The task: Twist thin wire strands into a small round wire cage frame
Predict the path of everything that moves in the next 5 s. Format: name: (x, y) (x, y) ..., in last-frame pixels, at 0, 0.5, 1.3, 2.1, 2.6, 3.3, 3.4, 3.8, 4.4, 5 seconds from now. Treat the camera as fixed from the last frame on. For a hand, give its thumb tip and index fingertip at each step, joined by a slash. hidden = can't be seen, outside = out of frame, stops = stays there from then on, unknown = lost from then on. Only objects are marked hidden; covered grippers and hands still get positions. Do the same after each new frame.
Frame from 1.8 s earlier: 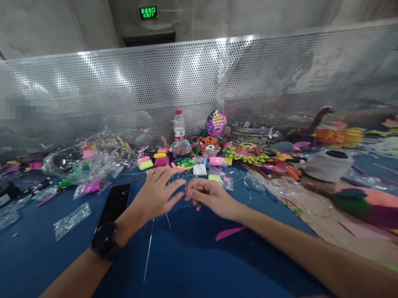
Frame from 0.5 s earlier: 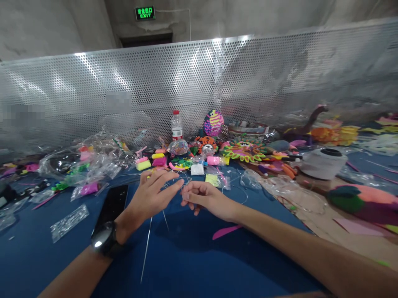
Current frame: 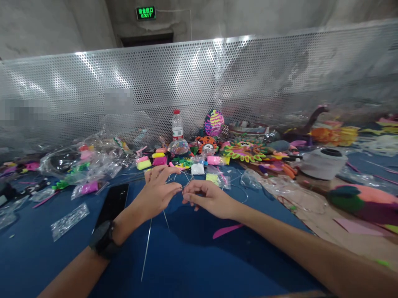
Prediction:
left hand: (177, 187)/(178, 193) (177, 187)/(182, 185) (180, 189)/(183, 185) (178, 187)/(181, 185) (180, 190)/(182, 186) (173, 186)/(184, 186) (171, 186)/(185, 186) (176, 188)/(183, 181) (175, 187)/(179, 186) (177, 186)/(182, 185)

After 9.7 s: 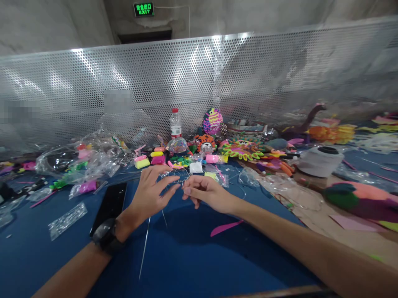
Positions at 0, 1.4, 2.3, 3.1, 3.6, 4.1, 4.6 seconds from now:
left hand: (176, 184)/(178, 179) (176, 187)/(181, 188) (174, 185)/(180, 185) (175, 186)/(181, 186) (182, 188)/(175, 201) (180, 196)/(171, 199) (179, 196)/(170, 197)

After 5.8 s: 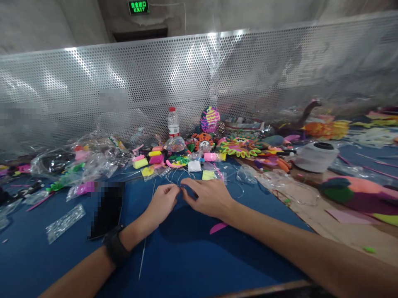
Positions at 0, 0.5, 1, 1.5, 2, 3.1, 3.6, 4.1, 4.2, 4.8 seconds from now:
left hand: (181, 189)/(173, 197) (178, 190)/(171, 196) (179, 178)/(174, 194) (180, 181)/(178, 186) (179, 182)/(183, 185) (176, 179)/(180, 183) (185, 185)/(181, 184) (185, 182)/(182, 185) stops
right hand: (185, 188)/(183, 185) (186, 189)/(184, 187) (185, 185)/(184, 184) (182, 185)/(181, 188) (184, 184)/(182, 187) (184, 182)/(181, 181) (183, 188)/(180, 186) (180, 192)/(185, 193) stops

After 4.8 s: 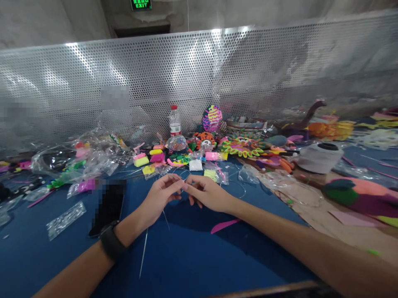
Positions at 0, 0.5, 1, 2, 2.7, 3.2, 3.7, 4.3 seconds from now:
left hand: (185, 180)/(181, 183) (183, 180)/(175, 187) (182, 178)/(185, 179) (186, 179)/(185, 183) (179, 175)/(180, 180) (183, 176)/(189, 175) (188, 179)/(186, 180) (184, 179)/(181, 186)
right hand: (181, 185)/(186, 194) (181, 192)/(184, 196) (182, 183)/(189, 191) (184, 183)/(190, 192) (182, 186)/(188, 189) (186, 178)/(188, 186) (183, 182)/(186, 191) (180, 190)/(180, 192)

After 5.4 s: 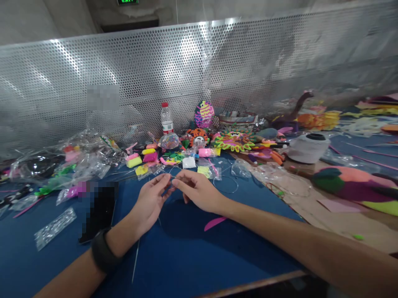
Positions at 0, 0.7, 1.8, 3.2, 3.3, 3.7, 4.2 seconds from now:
left hand: (173, 174)/(171, 177) (163, 171)/(167, 174) (172, 173)/(180, 175) (175, 177)/(178, 177) stops

